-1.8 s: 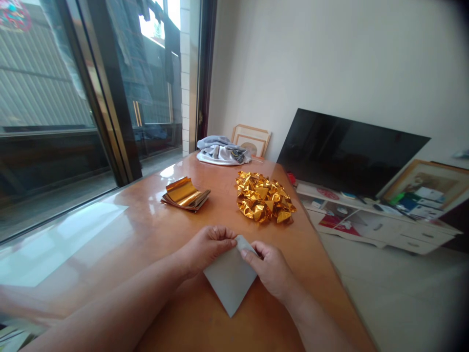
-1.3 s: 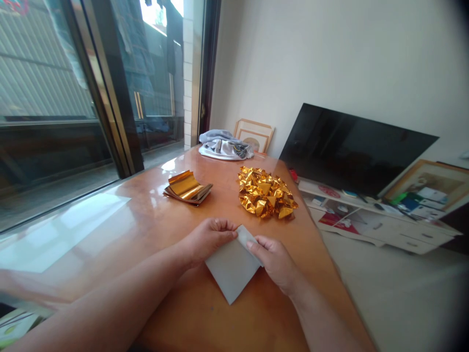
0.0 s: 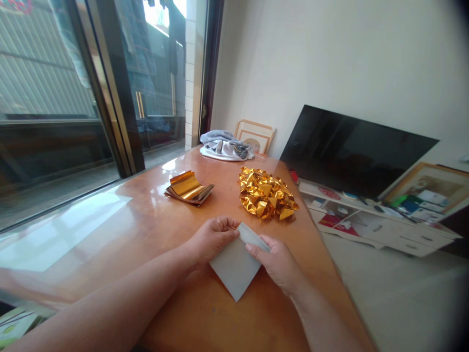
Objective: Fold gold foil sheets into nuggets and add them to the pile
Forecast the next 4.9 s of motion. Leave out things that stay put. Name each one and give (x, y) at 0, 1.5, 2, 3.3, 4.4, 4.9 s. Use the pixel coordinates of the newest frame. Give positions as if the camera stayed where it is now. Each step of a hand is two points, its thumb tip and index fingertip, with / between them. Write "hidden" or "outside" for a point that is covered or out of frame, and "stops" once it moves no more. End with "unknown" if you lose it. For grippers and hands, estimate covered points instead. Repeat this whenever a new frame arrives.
gold foil sheet with white backing: (238, 261) (241, 259) (243, 261) (241, 260) (241, 262) (246, 254)
left hand: (244, 235)/(241, 230) (245, 235)/(241, 238) (247, 239)/(239, 237) (249, 241)/(239, 234) (249, 243)/(242, 233) (244, 233)/(239, 226)
right hand: (248, 246)/(245, 244) (256, 244)/(255, 247) (252, 244)/(255, 246) (250, 242)/(255, 239) (249, 243)/(256, 237) (261, 234)/(262, 236)

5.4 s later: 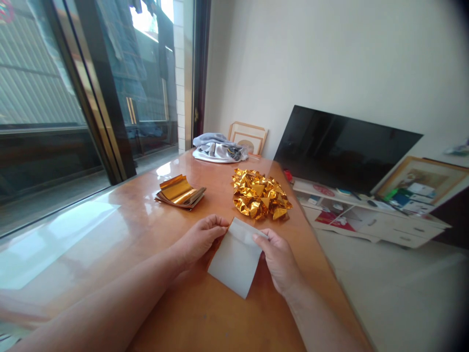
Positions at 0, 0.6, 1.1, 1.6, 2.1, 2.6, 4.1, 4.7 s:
gold foil sheet with white backing: (237, 257) (242, 232) (239, 239) (241, 239) (241, 235) (239, 233) (244, 239) (243, 247)
left hand: (233, 230)/(229, 229) (235, 249)/(238, 239) (225, 243)/(232, 247) (221, 245)/(231, 251) (231, 246)/(234, 244) (225, 236)/(230, 217) (227, 226)/(226, 229) (231, 228)/(230, 225)
right hand: (255, 234)/(254, 238) (256, 234)/(259, 231) (262, 235)/(261, 229) (260, 256)/(251, 250) (257, 241)/(251, 236) (257, 243)/(255, 229) (260, 232)/(259, 231) (253, 239)/(248, 231)

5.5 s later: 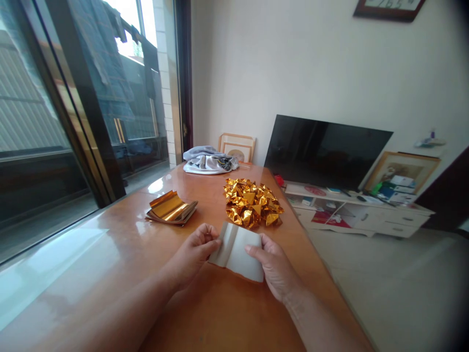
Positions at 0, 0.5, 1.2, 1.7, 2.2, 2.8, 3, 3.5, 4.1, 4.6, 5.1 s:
gold foil sheet with white backing: (239, 252) (242, 254) (239, 257) (234, 259) (233, 264) (222, 287) stops
left hand: (224, 241)/(217, 238) (229, 244)/(223, 244) (232, 248)/(226, 248) (227, 247)/(222, 247) (224, 244)/(223, 248) (221, 264)/(231, 269) (219, 269)/(231, 272) (209, 266)/(219, 273) (203, 268)/(215, 269) (208, 265)/(214, 265) (203, 258)/(212, 255)
right hand: (247, 247)/(247, 239) (246, 249)/(246, 242) (244, 252)/(246, 248) (241, 255)/(241, 250) (255, 237)/(243, 249) (246, 253)/(244, 256) (244, 260)/(237, 261) (240, 278)/(235, 278) (240, 276)/(232, 272) (240, 274)/(233, 270) (235, 278)/(230, 270)

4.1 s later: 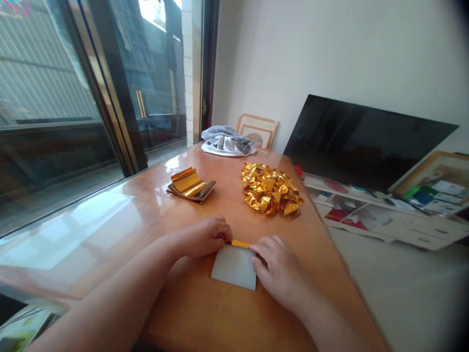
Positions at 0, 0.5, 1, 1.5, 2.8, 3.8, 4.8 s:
gold foil sheet with white backing: (235, 264) (235, 264) (235, 263) (235, 263) (239, 248) stops
left hand: (220, 244)/(231, 247) (224, 242)/(230, 242) (220, 235)/(229, 234) (218, 246)/(231, 256) (237, 250)/(227, 258) (232, 239)/(231, 243) (226, 240)/(230, 242)
right hand: (256, 257)/(248, 252) (256, 256)/(249, 250) (250, 258)/(245, 250) (250, 260)/(246, 251) (253, 258)/(252, 255) (240, 279)/(237, 256) (240, 280)/(242, 256)

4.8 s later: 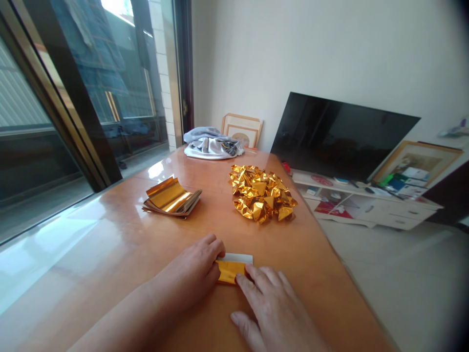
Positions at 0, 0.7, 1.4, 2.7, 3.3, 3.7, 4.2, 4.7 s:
left hand: (217, 264)/(222, 265) (218, 263)/(220, 268) (211, 265)/(218, 264) (220, 275)/(223, 287) (227, 275)/(233, 277) (225, 280)/(233, 278) (226, 283)/(235, 276) (226, 279)/(234, 274)
right hand: (238, 314)/(237, 279) (238, 314)/(238, 278) (237, 314)/(238, 278) (246, 302)/(247, 277) (247, 303)/(247, 277) (251, 293)/(252, 286) (234, 313)/(229, 287) (246, 325)/(244, 294)

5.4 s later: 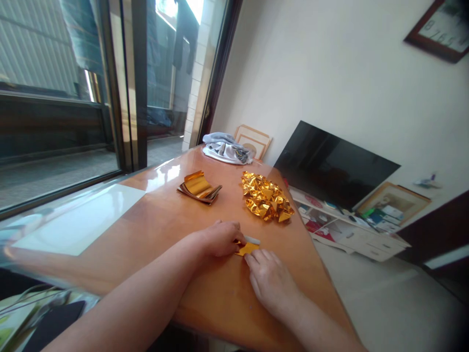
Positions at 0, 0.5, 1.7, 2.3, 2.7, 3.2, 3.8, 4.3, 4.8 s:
right hand: (255, 268)/(246, 264) (249, 266)/(238, 257) (252, 269)/(243, 260) (268, 274)/(258, 265) (263, 252)/(258, 254) (258, 245)/(257, 250) (258, 246)/(258, 247) (259, 250)/(257, 253) (257, 247)/(258, 253)

